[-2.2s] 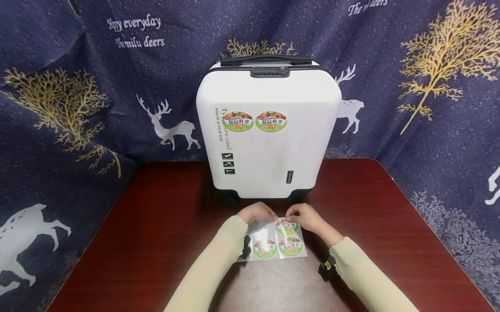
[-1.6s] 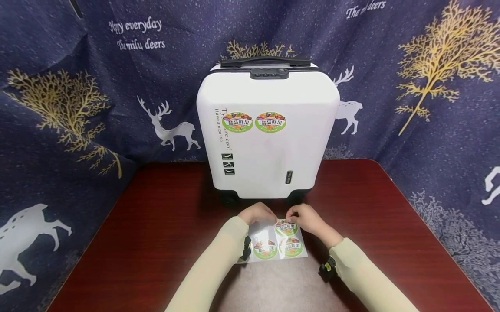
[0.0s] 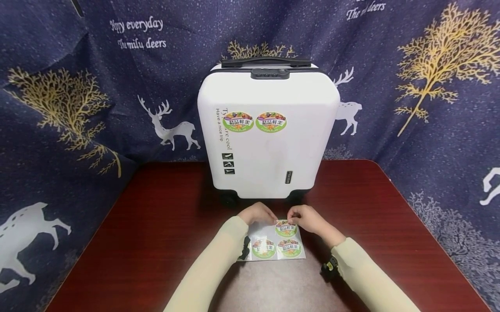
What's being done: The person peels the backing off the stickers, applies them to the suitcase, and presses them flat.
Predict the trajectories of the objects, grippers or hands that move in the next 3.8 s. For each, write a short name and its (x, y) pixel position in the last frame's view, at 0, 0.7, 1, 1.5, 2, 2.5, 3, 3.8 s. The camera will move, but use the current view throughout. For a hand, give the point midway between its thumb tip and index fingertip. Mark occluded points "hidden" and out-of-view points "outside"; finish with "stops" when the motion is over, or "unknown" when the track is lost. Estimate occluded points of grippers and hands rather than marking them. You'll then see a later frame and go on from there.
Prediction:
oval green fruit sticker: (286, 229) (287, 229) (288, 229) (288, 229) (289, 228) (291, 227) (294, 228) (295, 220)
right hand: (288, 222) (289, 222) (290, 222) (291, 222) (292, 221) (294, 221) (297, 221) (299, 213)

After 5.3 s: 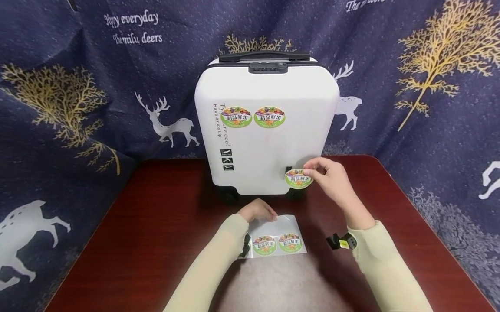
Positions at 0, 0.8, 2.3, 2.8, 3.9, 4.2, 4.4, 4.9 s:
oval green fruit sticker: (298, 179) (306, 146) (310, 124) (309, 120) stops
right hand: (305, 171) (314, 138) (317, 113) (317, 110) stops

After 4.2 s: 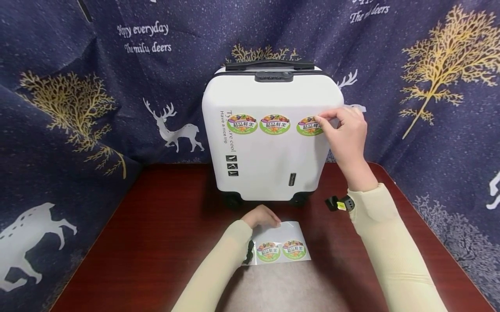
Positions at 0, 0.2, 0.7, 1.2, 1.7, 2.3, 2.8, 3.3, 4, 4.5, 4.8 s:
right hand: (319, 115) (320, 115) (320, 114) (321, 115) (321, 114) (324, 122) (324, 135) (322, 154) (317, 190) (313, 212) (311, 223)

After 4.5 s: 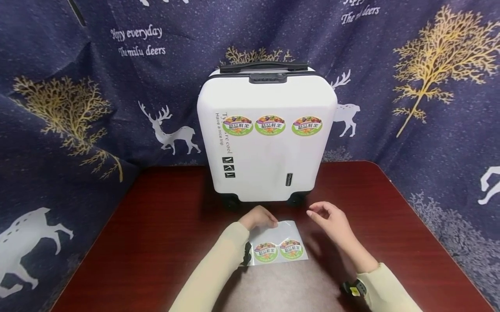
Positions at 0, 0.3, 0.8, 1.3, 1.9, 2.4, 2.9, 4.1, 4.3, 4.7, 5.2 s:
white sticker backing sheet: (266, 243) (266, 242) (266, 241) (272, 237) (278, 233) (280, 231) (289, 230) (285, 238) (281, 239) (274, 241) (268, 242)
oval green fruit sticker: (291, 250) (292, 249) (294, 240) (299, 226) (300, 215) (299, 208) (295, 201) (261, 224) (256, 227) (249, 230) (244, 231)
left hand: (277, 226) (276, 226) (274, 220) (273, 211) (271, 207) (270, 205) (271, 219) (251, 215) (247, 220) (239, 225) (236, 226)
right hand: (309, 211) (308, 222) (309, 230) (305, 241) (300, 243) (302, 235) (308, 219) (278, 219) (273, 220) (266, 222) (259, 224)

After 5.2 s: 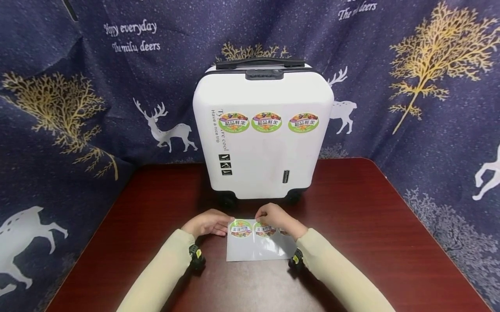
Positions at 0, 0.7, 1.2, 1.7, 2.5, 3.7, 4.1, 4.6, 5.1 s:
right hand: (256, 222) (245, 221) (235, 223) (234, 223) (236, 223) (241, 223) stops

